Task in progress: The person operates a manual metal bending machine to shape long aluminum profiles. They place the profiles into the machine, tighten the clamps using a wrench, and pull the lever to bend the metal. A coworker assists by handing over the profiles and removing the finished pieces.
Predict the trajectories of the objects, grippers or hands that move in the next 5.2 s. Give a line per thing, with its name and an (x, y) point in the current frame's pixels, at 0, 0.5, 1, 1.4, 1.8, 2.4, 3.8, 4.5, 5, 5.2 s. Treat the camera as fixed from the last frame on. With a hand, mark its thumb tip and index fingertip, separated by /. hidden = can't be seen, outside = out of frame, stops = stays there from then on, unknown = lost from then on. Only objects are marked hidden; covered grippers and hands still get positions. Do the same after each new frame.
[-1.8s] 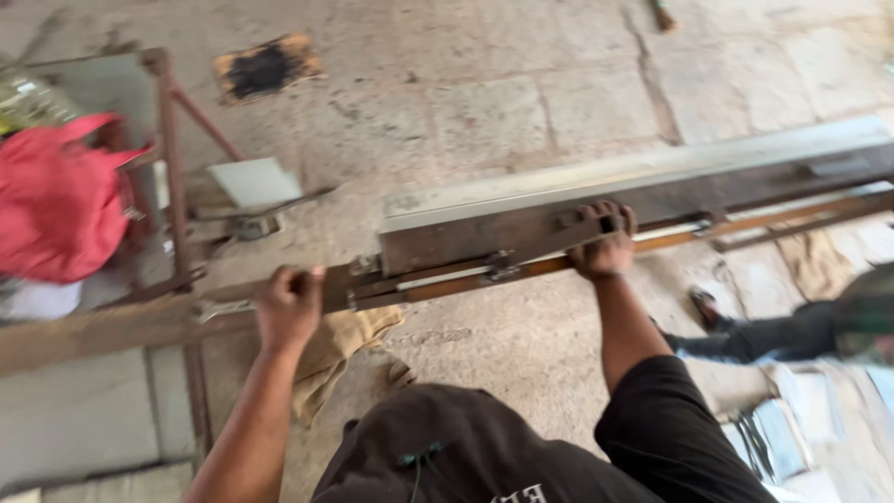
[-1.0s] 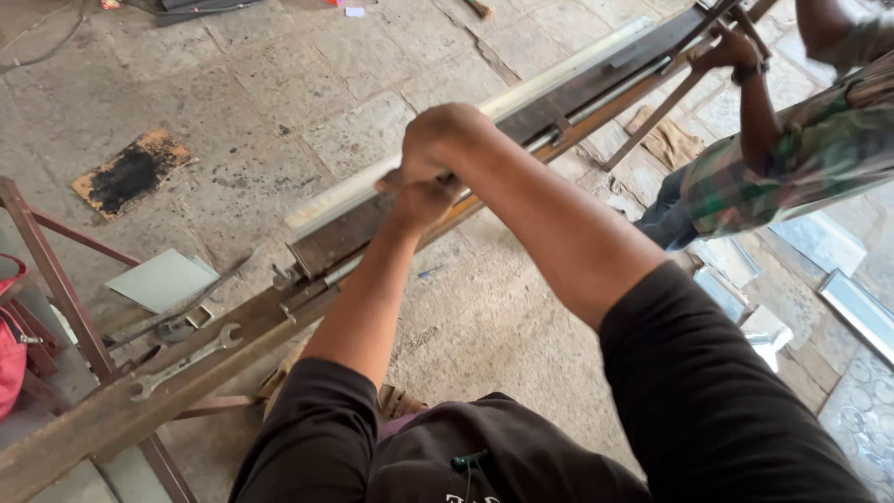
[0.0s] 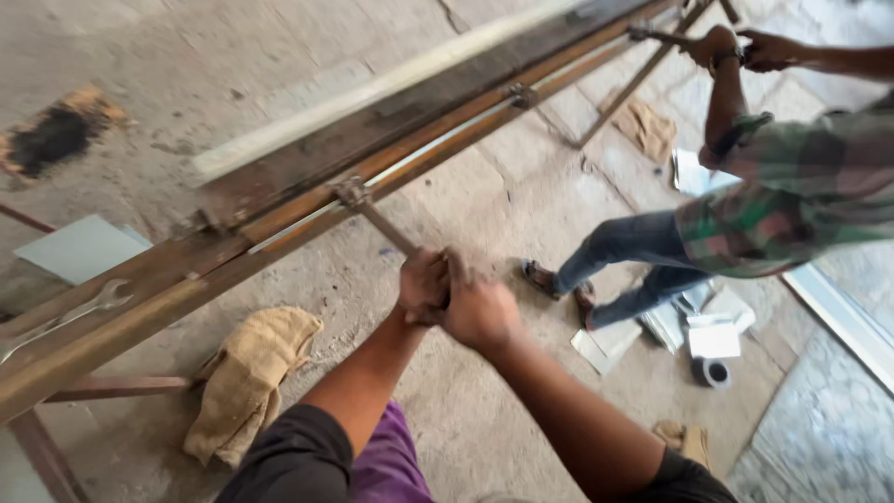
long rusty bending bar with lever handles: (520, 98) (559, 76) (529, 55) (485, 46) (210, 266) (250, 222) outside outside outside outside
left hand: (466, 290)/(457, 278) (455, 319)/(450, 314) (464, 279)/(455, 274) (457, 267)/(451, 261) outside (277, 382)/(260, 354) outside/(13, 449) outside (167, 459)/(175, 449) (170, 408)/(142, 390)
right hand: (416, 325)/(460, 258) (440, 323)/(462, 277) (458, 255)/(472, 239) (430, 245)/(425, 248) outside (496, 333)/(492, 321) (359, 368)/(359, 341) outside outside outside

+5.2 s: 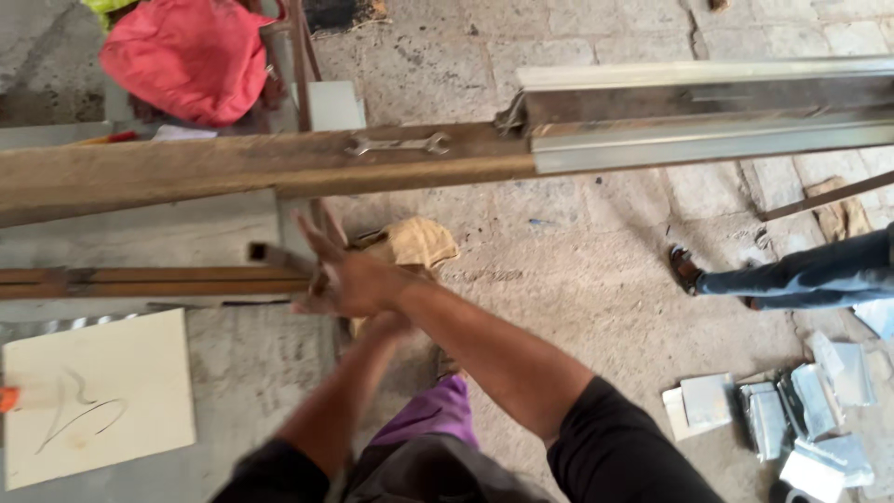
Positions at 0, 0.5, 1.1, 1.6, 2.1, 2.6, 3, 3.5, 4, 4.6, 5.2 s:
long rusty bending bar with lever handles: (91, 282) (299, 269) stops
double open-ended steel wrench: (398, 144) (449, 195) (541, 191) (560, 191) (561, 198) (554, 184) (578, 179) (578, 214) (607, 245) (618, 216) (567, 240)
steel clamp bolt with nut: (508, 120) (508, 120) (508, 120) (508, 120) (508, 120) (508, 120) (654, 160) (624, 187) (659, 212) (623, 223) (641, 186)
left hand: (441, 277)/(427, 253) (429, 204)/(437, 192) (518, 187)/(506, 182) (543, 183)/(536, 176) (548, 197)/(544, 189) (545, 181)/(530, 183) (558, 175)/(541, 183) (550, 204)/(556, 216) (617, 256)/(575, 253) (531, 248)/(532, 246) (471, 241)/(469, 229)
right hand: (309, 305)/(304, 231) (624, 337)/(625, 322) outside/(655, 492) (650, 460)/(649, 439) (674, 429)/(675, 412) (701, 360)/(701, 346) (718, 315)/(715, 300) (641, 263)/(623, 250) (631, 287)/(627, 307) (629, 188)/(658, 201) (559, 319)/(538, 318)

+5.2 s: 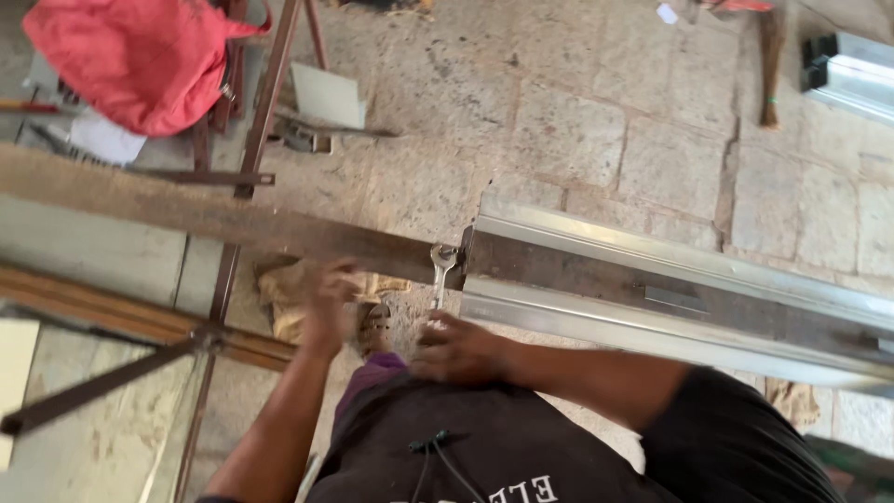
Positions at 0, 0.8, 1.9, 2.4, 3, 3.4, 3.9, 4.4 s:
double open-ended steel wrench: (439, 291) (413, 273) (293, 261) stops
steel clamp bolt with nut: (446, 257) (470, 244) (417, 255) (436, 259) stops
left hand: (352, 282)/(354, 269) (365, 255)/(362, 245) (426, 261)/(425, 228) (434, 257)/(426, 255) (449, 244)/(447, 232) (451, 236)/(448, 231) (441, 231)/(449, 237) (456, 242)/(448, 250)
right hand: (429, 370)/(409, 367) (441, 256)/(450, 213) (444, 260)/(447, 206) (468, 261)/(468, 198) (492, 249)/(490, 206) (492, 247)/(491, 210) (489, 245)/(489, 212) (503, 239)/(503, 224)

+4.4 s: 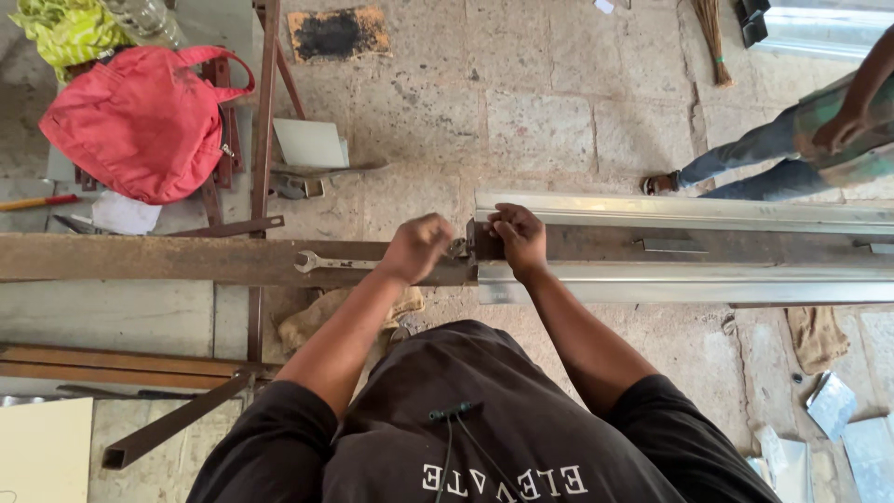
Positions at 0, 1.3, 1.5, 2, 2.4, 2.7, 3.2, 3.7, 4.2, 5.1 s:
long silver metal channel profile: (691, 250) (691, 250) (691, 250) (691, 250) (691, 250) (691, 250) (691, 250) (691, 250) (691, 250) (636, 269)
left hand: (457, 232)/(448, 241) (410, 233)/(401, 225) (412, 233)/(410, 241) (447, 210)/(441, 209) (449, 220)/(445, 211) (436, 209)/(440, 212) (431, 216)/(431, 231) (419, 267)/(418, 284) (447, 353)/(446, 364) (434, 312)/(433, 304)
right hand: (498, 223)/(496, 209) (653, 134)/(629, 133) (730, 103)/(742, 82) (558, 205)/(553, 197) (612, 177)/(609, 160) (684, 98)/(744, 85) (785, 78)/(856, 63) (595, 237)/(585, 238) (617, 294)/(612, 306) (668, 268)/(661, 268)

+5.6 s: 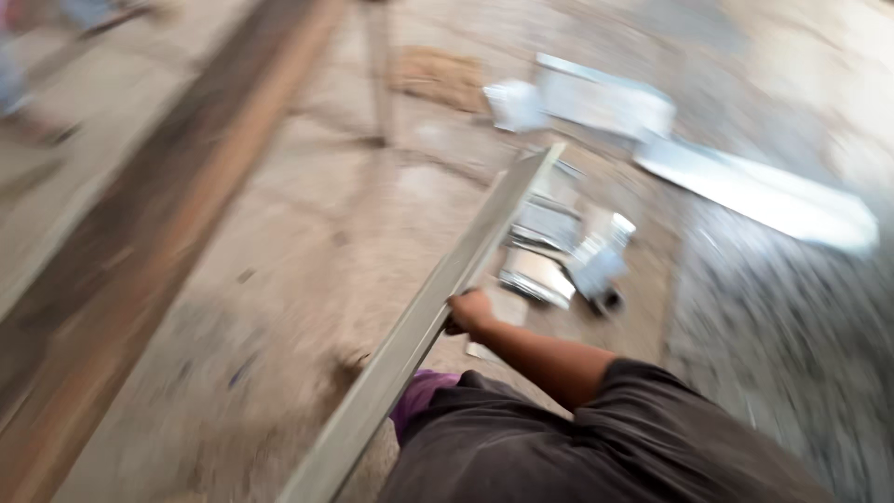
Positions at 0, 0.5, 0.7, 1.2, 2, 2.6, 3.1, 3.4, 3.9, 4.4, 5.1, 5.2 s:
long silver metal channel profile: (416, 335) (504, 262) (555, 195) (716, 219) (716, 219) (716, 219) hidden hidden hidden hidden hidden hidden
dark steel clamping beam: (133, 224) (133, 224) (133, 224) (133, 224) (133, 224) (133, 224) (216, 358) (230, 342) (205, 320) (174, 315) stops
left hand: (278, 455)/(283, 442) (360, 330)/(368, 322) (416, 256)/(429, 242) (533, 253)/(524, 254) (415, 415)/(407, 418) outside outside (121, 493)/(130, 493) (53, 474)/(82, 465) (3, 500)/(45, 483) (41, 484)/(63, 472) (66, 484)/(83, 481)
right hand: (449, 297)/(447, 306) (564, 262)/(568, 271) (680, 214)/(673, 219) (689, 283)/(670, 285) (545, 267)/(549, 257) (427, 250)/(422, 252) (324, 184)/(321, 187) (331, 174)/(331, 179) (338, 153)/(339, 151) (305, 131)/(317, 138) (305, 149)/(312, 151) (307, 154)/(313, 157)

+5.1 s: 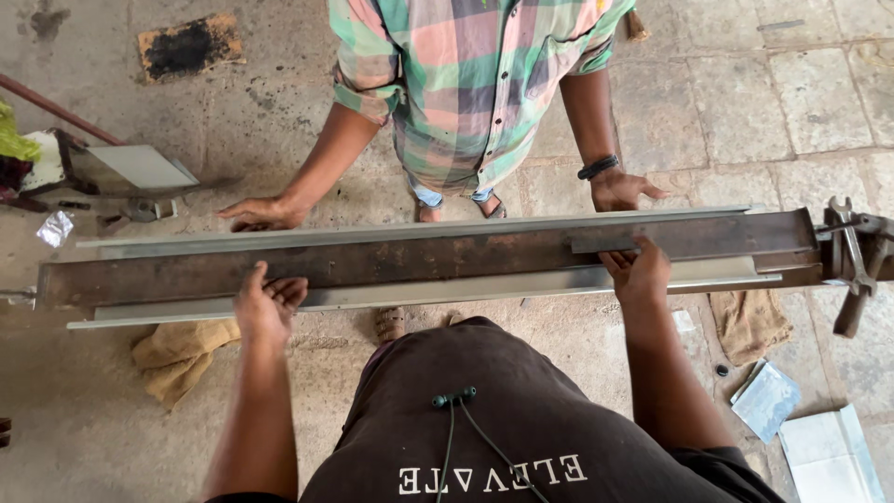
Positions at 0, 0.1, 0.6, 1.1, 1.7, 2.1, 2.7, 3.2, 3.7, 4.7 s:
long rusty bending bar with lever handles: (4, 432) (4, 432) (4, 432) (4, 432) (4, 432) (4, 432) outside outside outside outside
long silver metal channel profile: (426, 265) (426, 265) (426, 265) (465, 276) (460, 252) (255, 272) stops
dark steel clamping beam: (430, 260) (428, 259) (255, 257) stops
left hand: (258, 264)/(271, 266) (265, 278)/(270, 284) (258, 350)/(251, 352) (214, 380)/(210, 373) (152, 381)/(150, 380) (17, 424)/(21, 422) outside outside outside outside
right hand: (638, 234)/(636, 237) (633, 238)/(632, 243) (508, 273)/(523, 280) (421, 297)/(428, 273) (455, 267)/(463, 260) (180, 273)/(180, 258) outside outside (8, 296)/(46, 324) (132, 303)/(157, 327)

